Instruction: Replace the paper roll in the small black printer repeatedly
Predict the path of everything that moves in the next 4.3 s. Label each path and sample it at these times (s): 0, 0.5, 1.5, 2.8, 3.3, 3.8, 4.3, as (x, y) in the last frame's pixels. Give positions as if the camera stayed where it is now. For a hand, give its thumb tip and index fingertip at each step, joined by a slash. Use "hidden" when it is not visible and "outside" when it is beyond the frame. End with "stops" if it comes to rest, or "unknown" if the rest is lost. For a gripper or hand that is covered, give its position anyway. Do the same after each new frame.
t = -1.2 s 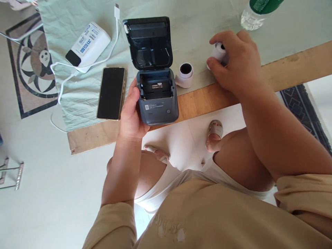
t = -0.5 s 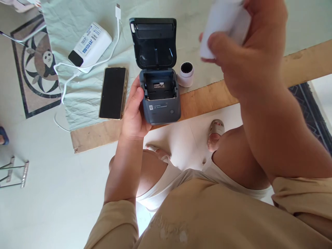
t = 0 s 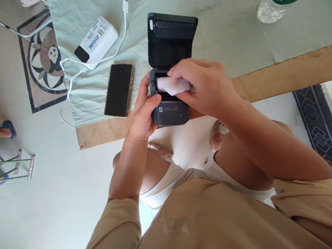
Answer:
small black printer: (169, 91) (169, 91) (169, 96) (172, 94) (163, 87) stops
white paper roll with narrow core: (172, 84) (171, 95) (173, 113) (175, 96) (262, 27) (246, 46) (246, 46)
left hand: (158, 90)/(156, 74) (170, 101)/(156, 72) (155, 87)/(165, 83) (157, 87)/(166, 85) (141, 79)/(160, 81) (144, 77)/(164, 79) (145, 81)/(159, 82)
right hand: (181, 84)/(172, 86) (176, 94)/(173, 92) (181, 96)/(169, 84) (182, 99)/(169, 82) (239, 46)/(246, 31) (191, 82)/(182, 44) (193, 80)/(189, 37)

